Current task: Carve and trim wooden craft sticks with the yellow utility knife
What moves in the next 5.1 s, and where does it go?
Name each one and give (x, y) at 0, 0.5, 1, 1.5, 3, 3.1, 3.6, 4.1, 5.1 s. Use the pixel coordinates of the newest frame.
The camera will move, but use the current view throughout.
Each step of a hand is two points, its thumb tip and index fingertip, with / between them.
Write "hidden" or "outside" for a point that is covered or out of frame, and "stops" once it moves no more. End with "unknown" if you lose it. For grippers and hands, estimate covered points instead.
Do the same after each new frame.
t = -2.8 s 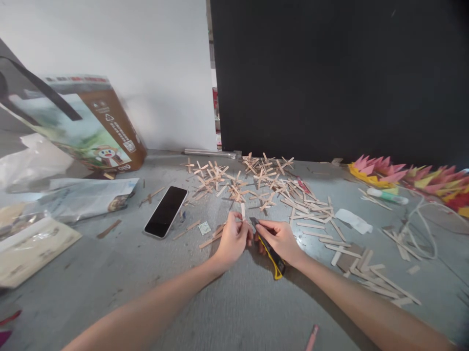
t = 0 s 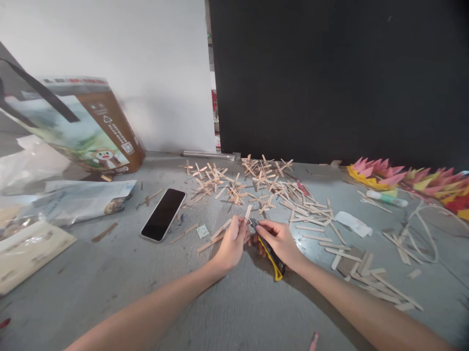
yellow and black utility knife: (269, 253) (270, 255) (270, 257) (270, 257) (268, 221) (270, 225) (263, 222) (261, 222) (259, 236)
left hand: (248, 220)/(247, 228) (249, 222)/(246, 225) (250, 223)/(246, 228) (251, 224)/(247, 230) (245, 218)/(252, 229) (247, 219)/(250, 222) (244, 217)/(243, 224) (244, 218)/(241, 224) (242, 217)/(240, 220)
right hand: (256, 227)/(254, 236) (256, 229)/(256, 239) (256, 229)/(257, 238) (256, 229)/(257, 238) (263, 228)/(258, 217) (266, 227)/(259, 214) (268, 223)/(256, 214) (266, 225)/(253, 218) (256, 238)/(249, 219)

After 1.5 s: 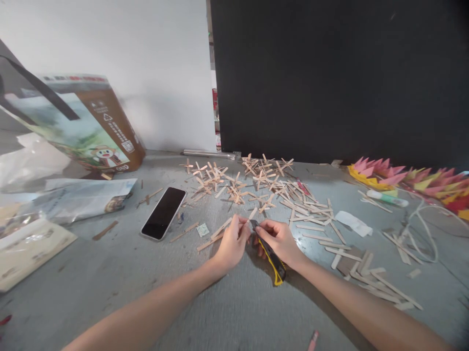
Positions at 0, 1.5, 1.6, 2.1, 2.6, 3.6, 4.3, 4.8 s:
yellow and black utility knife: (270, 255) (268, 220) (270, 224) (263, 221) (261, 221) (259, 235) (261, 236) (274, 246)
wooden craft stick: (251, 215) (244, 211) (244, 210) (245, 212) (244, 211) (241, 210) (246, 213) (249, 216)
left hand: (251, 223)/(247, 228) (246, 217)/(252, 228) (247, 218)/(250, 221) (244, 216)/(243, 223) (244, 217)/(242, 223) (242, 216)/(240, 219) (243, 218)/(243, 222) (246, 220)/(245, 225)
right hand: (256, 228)/(257, 237) (263, 227)/(259, 216) (266, 226)/(260, 213) (268, 222)/(256, 213) (266, 224)/(253, 217) (257, 236)/(250, 218) (257, 238)/(250, 219) (264, 236)/(253, 220)

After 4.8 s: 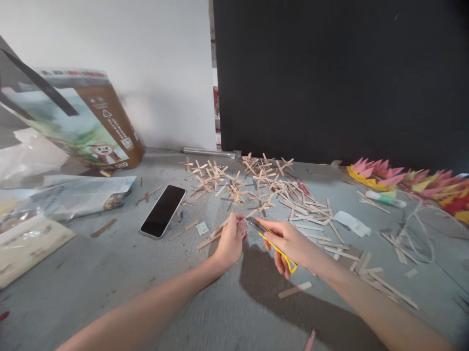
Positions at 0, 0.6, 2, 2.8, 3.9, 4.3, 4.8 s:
yellow and black utility knife: (273, 245) (267, 240) (261, 247) (261, 219) stops
wooden craft stick: (249, 215) (242, 210) (242, 210) (241, 208) (242, 209) stops
right hand: (263, 235)/(253, 219) (260, 230)/(252, 213) (254, 234)/(244, 220) (264, 227)/(254, 214) (268, 225)/(253, 216) stops

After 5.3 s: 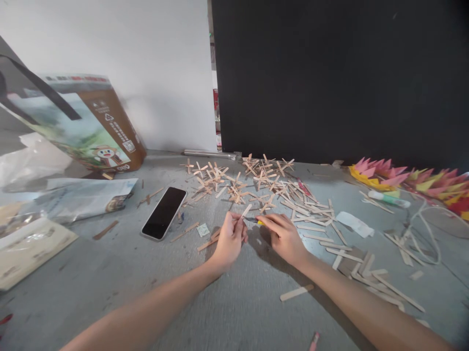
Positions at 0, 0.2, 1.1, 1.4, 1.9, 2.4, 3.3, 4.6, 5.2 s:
left hand: (245, 217)/(241, 222) (245, 217)/(241, 223) (245, 216)/(241, 224) (244, 215)/(243, 225) (246, 216)/(248, 227) (246, 217)/(250, 225) (247, 218)/(250, 228) (246, 219)/(246, 230) (248, 220)/(247, 234)

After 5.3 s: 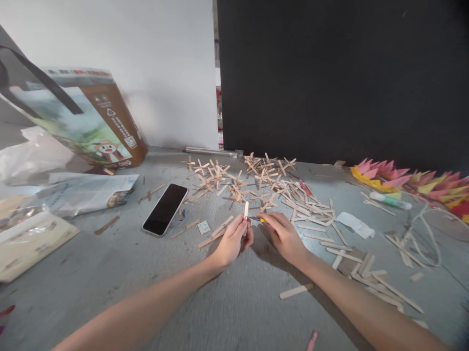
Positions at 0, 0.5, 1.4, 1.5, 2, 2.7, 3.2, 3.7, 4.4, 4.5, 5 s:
yellow and black utility knife: (262, 220) (263, 221) (262, 221) (263, 221) (263, 221) (269, 232) (271, 234) (274, 229) (267, 230) (263, 229) (263, 228)
wooden craft stick: (246, 211) (249, 212) (249, 212) (249, 212) (248, 212) (253, 215) (257, 225) (253, 224) (253, 212) (257, 214) (258, 216)
left hand: (249, 218)/(248, 231) (252, 221)/(250, 233) (251, 221)/(248, 233) (251, 221)/(249, 232) (250, 220)/(248, 232) (256, 222)/(259, 228) (258, 223)/(261, 227) (253, 223)/(261, 222) (250, 219)/(246, 231) (252, 221)/(247, 232) (254, 224)/(253, 235)
right hand: (269, 225)/(257, 216) (268, 226)/(257, 217) (266, 227)/(256, 213) (267, 226)/(257, 213) (266, 226)/(256, 213) (260, 237)/(260, 226) (266, 231)/(261, 230) (272, 224)/(264, 220) (269, 236)/(256, 224) (266, 233)/(255, 224) (271, 227)/(256, 221)

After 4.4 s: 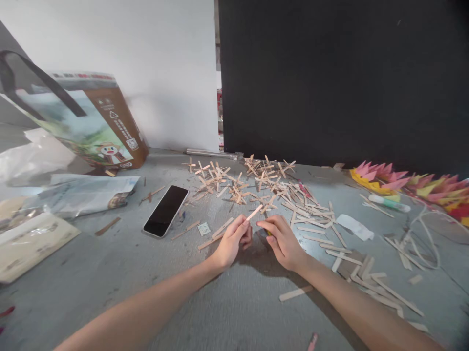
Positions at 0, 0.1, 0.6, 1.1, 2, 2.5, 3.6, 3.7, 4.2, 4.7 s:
wooden craft stick: (254, 214) (257, 216) (258, 218) stops
left hand: (250, 221)/(246, 233) (252, 223)/(247, 234) (254, 226)/(253, 237) (256, 226)/(255, 238) stops
right hand: (269, 237)/(256, 226) (266, 234)/(255, 225) (271, 229)/(256, 223) stops

